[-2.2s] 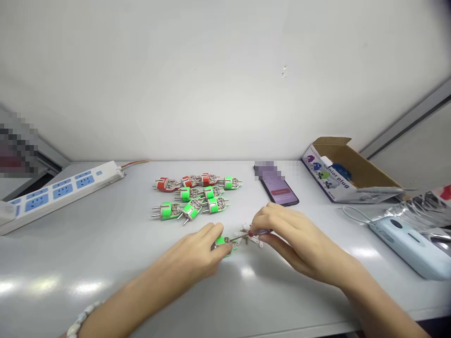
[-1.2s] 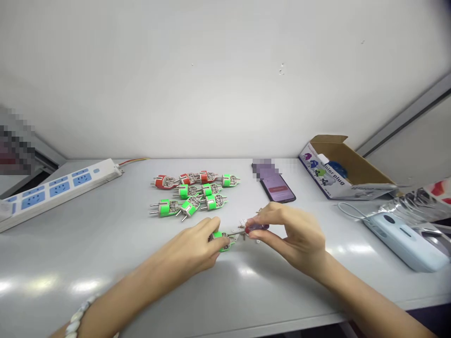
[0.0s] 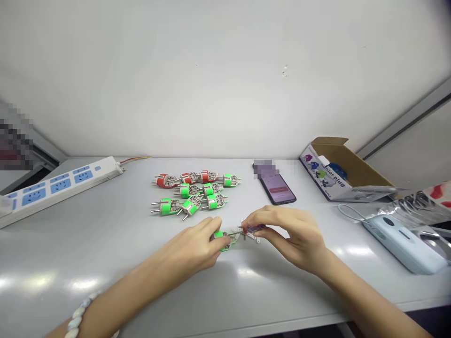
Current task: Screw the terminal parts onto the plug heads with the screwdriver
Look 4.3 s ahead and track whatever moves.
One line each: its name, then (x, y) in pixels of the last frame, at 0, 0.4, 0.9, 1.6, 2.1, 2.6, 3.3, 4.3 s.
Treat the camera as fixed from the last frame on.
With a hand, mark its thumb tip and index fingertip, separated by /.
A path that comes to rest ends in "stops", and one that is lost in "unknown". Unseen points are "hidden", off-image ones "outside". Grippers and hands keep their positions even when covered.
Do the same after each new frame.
purple-handled screwdriver: (247, 230) (248, 227) (250, 228) (256, 211) (256, 211) (254, 211) (254, 214) (252, 230)
left hand: (210, 241)/(221, 246) (211, 240)/(224, 244) (210, 242)/(225, 244) (210, 248)/(227, 246) (211, 248)/(229, 245) (214, 246)/(230, 242) (214, 245)/(230, 240) (212, 248)/(230, 244)
right hand: (256, 228)/(245, 232) (249, 229)/(250, 229) (251, 223)/(256, 231) (261, 205)/(260, 207) (269, 196)/(269, 198) (266, 197)/(266, 200) (266, 197)/(265, 199) (258, 233)/(250, 232)

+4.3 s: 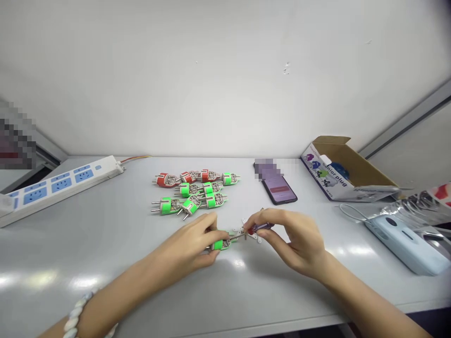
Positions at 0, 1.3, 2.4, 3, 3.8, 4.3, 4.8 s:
right hand: (258, 232)/(250, 232) (267, 222)/(244, 210) (260, 216)/(267, 231) (259, 223)/(263, 232) (257, 228)/(267, 238) (257, 229)/(272, 238) (255, 228)/(271, 238)

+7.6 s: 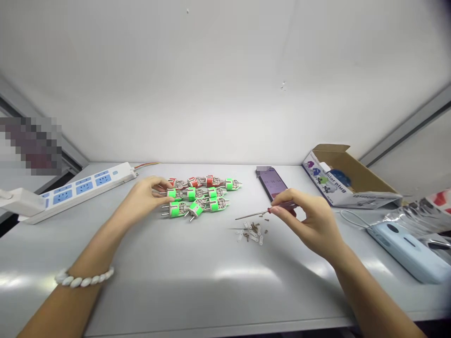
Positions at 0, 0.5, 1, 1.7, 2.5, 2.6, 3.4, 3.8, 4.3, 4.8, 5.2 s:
purple-handled screwdriver: (268, 210) (272, 205) (280, 201) (269, 206) (258, 229) (258, 232) (256, 237) (257, 236) (257, 230) stops
red plug head: (172, 183) (172, 183) (166, 181) (222, 229) (225, 236) (224, 236) (224, 235) (223, 238) (225, 234) (224, 231) (222, 231)
left hand: (179, 195)/(172, 191) (170, 181)/(173, 176) (165, 177)/(160, 179) (215, 233)/(221, 232) (219, 243)/(224, 241) (219, 243)/(224, 242) (219, 242)/(226, 240) (222, 240)/(232, 242) (225, 240)/(231, 244) (223, 238)/(229, 245) (220, 236)/(229, 248)
right hand: (272, 205)/(276, 214) (275, 202)/(279, 209) (277, 200)/(273, 209) (248, 225)/(244, 235) (252, 235)/(246, 244) (249, 233)/(245, 244) (252, 240)/(243, 245) (250, 237)/(238, 242) (245, 235)/(235, 241) (240, 235)/(237, 242) (239, 235)/(235, 242)

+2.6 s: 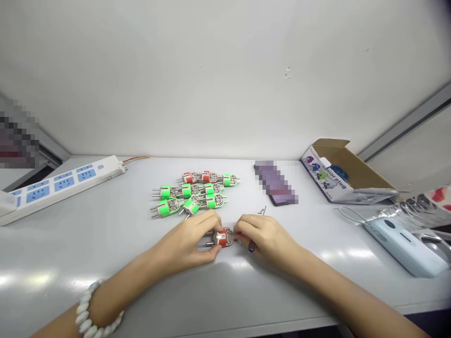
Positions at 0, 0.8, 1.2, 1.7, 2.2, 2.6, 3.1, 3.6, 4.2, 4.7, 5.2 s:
purple-handled screwdriver: (256, 230) (255, 236) (256, 234) (256, 228) (255, 226) (255, 226) (254, 226) (255, 227) (272, 212) (282, 203) (266, 217)
left hand: (216, 242)/(221, 242) (216, 242)/(223, 240) (218, 240)/(230, 242) (222, 240)/(228, 243) (220, 238)/(226, 244) (217, 236)/(226, 248) (219, 239)/(230, 246) (221, 241)/(231, 246) (226, 244)/(233, 239) (222, 241)/(232, 240) (230, 240)/(231, 236)
right hand: (247, 232)/(243, 243) (251, 238)/(242, 245) (248, 236)/(235, 241) (243, 233)/(232, 240) (238, 233)/(234, 241) (237, 234)/(232, 241) (235, 235)/(231, 242) (237, 234)/(231, 240) (260, 209)/(256, 219) (283, 186)/(271, 201) (264, 201)/(263, 224)

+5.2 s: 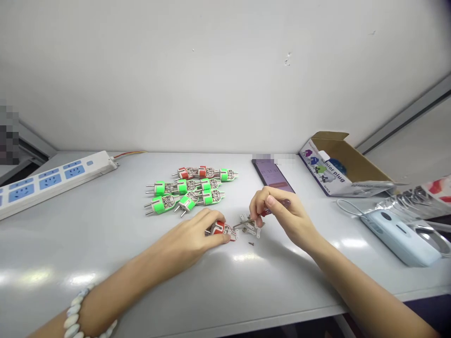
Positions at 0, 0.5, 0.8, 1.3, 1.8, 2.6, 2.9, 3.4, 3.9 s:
purple-handled screwdriver: (264, 213) (260, 218) (255, 222) (255, 222) (259, 221) (258, 224) (258, 223) (254, 219) (251, 212)
left hand: (228, 237)/(228, 233) (225, 238)/(232, 228) (219, 243)/(242, 243) (222, 243)/(240, 238) (229, 226)/(223, 224) (229, 225)/(223, 224) (229, 225)/(223, 226) (229, 226)/(224, 229) (230, 228)/(224, 230)
right hand: (262, 197)/(261, 220) (247, 221)/(244, 231) (244, 228)/(236, 236) (246, 227)/(240, 233) (250, 225)/(252, 230) (248, 228)/(254, 233) (249, 226)/(254, 232) (254, 222)/(255, 222) (256, 211)/(245, 205)

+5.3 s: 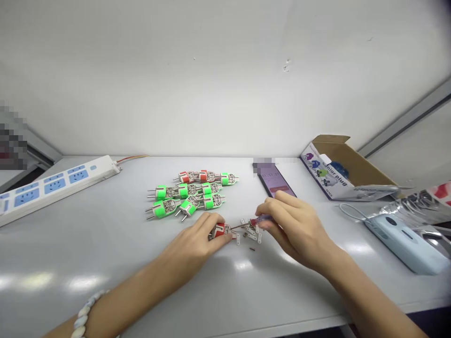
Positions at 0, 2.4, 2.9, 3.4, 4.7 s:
purple-handled screwdriver: (254, 223) (256, 223) (253, 224) (251, 226) (270, 210)
left hand: (232, 232)/(223, 235) (222, 238)/(231, 238) (223, 238)/(229, 239) unknown
right hand: (260, 219)/(260, 225) (255, 222)/(265, 228) (253, 223)/(268, 232) (257, 224)/(260, 233) (272, 199)/(278, 213)

